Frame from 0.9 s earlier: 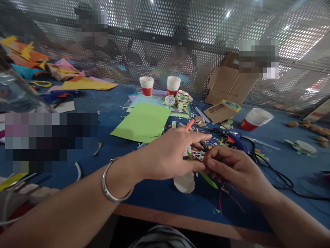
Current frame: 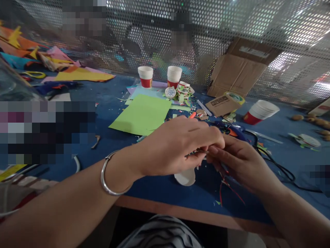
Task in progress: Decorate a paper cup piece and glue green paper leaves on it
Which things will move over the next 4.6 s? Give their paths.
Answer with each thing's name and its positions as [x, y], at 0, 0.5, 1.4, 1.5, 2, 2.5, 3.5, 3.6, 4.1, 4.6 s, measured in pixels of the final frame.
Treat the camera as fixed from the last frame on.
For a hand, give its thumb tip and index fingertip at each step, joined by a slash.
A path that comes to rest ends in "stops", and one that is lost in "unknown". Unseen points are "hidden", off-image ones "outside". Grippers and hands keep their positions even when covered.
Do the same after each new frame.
white cup bottom with red-marked rim: [186, 138] [186, 138] [186, 138] [186, 138] [186, 138] [186, 138] [186, 138] [186, 138] [187, 134] [193, 131]
green paper strip on cardboard circle: [200, 152] [198, 156] [195, 161] [195, 161] [186, 171] stops
left hand: [202, 148]/[216, 150] [196, 169]/[192, 175] [194, 130]/[189, 141] [192, 122]/[184, 137] [181, 124]/[187, 124] [182, 127]/[190, 130] [186, 150]/[189, 136] [185, 145]/[188, 137] [182, 132]/[181, 135] [190, 131]/[187, 132]
right hand: [209, 147]/[208, 153] [194, 170]/[197, 168] [199, 160]/[198, 160] [198, 160]/[199, 162] [198, 160]/[198, 159] [194, 159]/[196, 158] [200, 159]/[200, 162] [201, 158]/[200, 160] [204, 154]/[202, 154] [207, 150]/[205, 152]

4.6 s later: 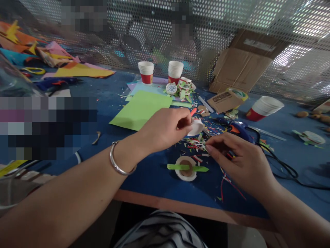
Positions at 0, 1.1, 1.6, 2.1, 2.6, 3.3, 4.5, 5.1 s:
white cup bottom with red-marked rim: [195, 127] [201, 152] [201, 152] [201, 153] [200, 152] [200, 153] [200, 150] [197, 143]
shallow white paper cup disc: [186, 169] [188, 172] [186, 148] [187, 151] [187, 150] [189, 150] [198, 141] [198, 140]
green paper strip on cardboard circle: [186, 167] [187, 168] [186, 146] [186, 150] [187, 149] [189, 147] hidden hidden
left hand: [192, 127]/[188, 128] [182, 192]/[188, 155] [185, 158]/[192, 140] [190, 164]/[195, 145] [192, 163]/[195, 144] [196, 165]/[199, 144] [204, 151]/[209, 142] [204, 136]/[206, 134]
right hand: [209, 146]/[207, 148] [201, 161]/[202, 143] [203, 163]/[202, 144] [203, 162]/[201, 143] [203, 162]/[202, 143] [202, 162]/[203, 143] [211, 149]/[209, 147] [211, 145]/[210, 138]

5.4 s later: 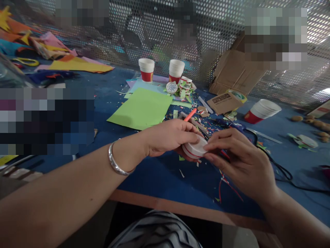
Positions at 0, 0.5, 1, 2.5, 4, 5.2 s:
white cup bottom with red-marked rim: [195, 148] [192, 160] [197, 148] [198, 156] [202, 146] [206, 152]
shallow white paper cup disc: [196, 145] [194, 157] [199, 146] hidden hidden hidden
green paper strip on cardboard circle: hidden hidden hidden [191, 148] [196, 145] [208, 145]
left hand: [202, 141]/[205, 142] [220, 157]/[204, 161] [208, 170]/[210, 155] [203, 166]/[208, 165] [206, 159]/[210, 153] [206, 162]/[193, 160]
right hand: [206, 155]/[205, 149] [203, 165]/[205, 164] [205, 162]/[207, 163] [206, 170]/[208, 174] [209, 164]/[209, 169] [216, 146]/[216, 139]

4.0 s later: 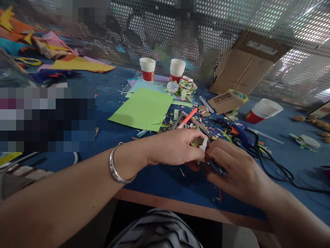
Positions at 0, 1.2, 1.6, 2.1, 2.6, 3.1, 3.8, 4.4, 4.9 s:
white cup bottom with red-marked rim: [203, 145] [207, 151] [208, 152] [208, 148] [205, 145] [205, 147] [212, 155] [206, 126] [205, 124]
shallow white paper cup disc: hidden hidden [205, 149] [206, 145] [203, 142] [206, 145] [209, 148] hidden hidden
green paper strip on cardboard circle: [196, 144] [208, 144] [211, 145] [215, 146] [214, 142] [206, 151] [193, 164] [196, 140] [204, 140]
left hand: [206, 158]/[211, 152] [207, 160]/[194, 159] [213, 165]/[196, 162] [215, 161]/[197, 158] [213, 155]/[197, 156] [211, 155]/[200, 158] [214, 156]/[206, 157] [217, 125]/[205, 126] [214, 127]/[204, 122]
right hand: [209, 163]/[210, 168] [217, 145]/[217, 137] [216, 146]/[214, 148] [219, 144]/[221, 147] [216, 146]/[218, 150] [215, 145]/[218, 151] [222, 134]/[219, 139] [216, 136]/[211, 141] [204, 145]/[204, 152]

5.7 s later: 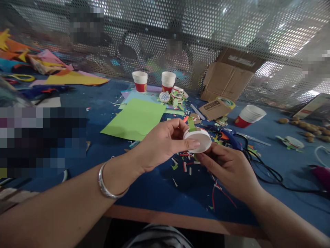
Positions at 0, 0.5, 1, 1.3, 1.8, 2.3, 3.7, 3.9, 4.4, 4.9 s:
white cup bottom with red-marked rim: [197, 141] [194, 142] [196, 150] [196, 150] [196, 151] [195, 158] [189, 142] [190, 140] [194, 144] [195, 141]
shallow white paper cup disc: [196, 136] [195, 137] [196, 145] [196, 144] [195, 146] [194, 153] [189, 143] [190, 141] [193, 146] [195, 143]
green paper strip on cardboard circle: [192, 126] [191, 133] [196, 139] [201, 144] [206, 147] [205, 148] [189, 159] [190, 157] [200, 166] [199, 162]
left hand: [207, 144]/[188, 137] [199, 147]/[186, 140] [199, 153]/[192, 146] [202, 156]/[196, 149] [198, 157]/[198, 150] [198, 163]/[197, 158] [192, 141]/[185, 124] [192, 140]/[185, 123] [198, 137]/[191, 132] [194, 140]/[188, 128]
right hand: [197, 154]/[195, 158] [201, 151]/[201, 149] [209, 152]/[205, 147] [209, 152]/[209, 151] [209, 147]/[208, 146] [211, 144]/[211, 151] [205, 145]/[203, 145] [204, 147]/[203, 146] [200, 155]/[197, 156] [204, 155]/[200, 155]

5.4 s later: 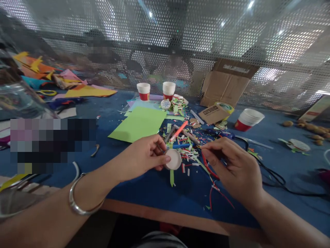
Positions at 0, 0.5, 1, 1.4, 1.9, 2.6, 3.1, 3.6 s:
left hand: [174, 158]/[166, 152] [179, 138]/[180, 139] [178, 132]/[173, 140] [163, 137]/[164, 141] [172, 133]/[171, 137] [171, 123]/[162, 134] [167, 131]/[167, 131] [171, 138]/[167, 136]
right hand: [206, 151]/[204, 153] [201, 152]/[198, 154] [194, 152]/[195, 155] [194, 156]/[194, 159] [202, 138]/[202, 140] [214, 143]/[214, 146] [224, 137]/[232, 143] [230, 143]/[232, 142]

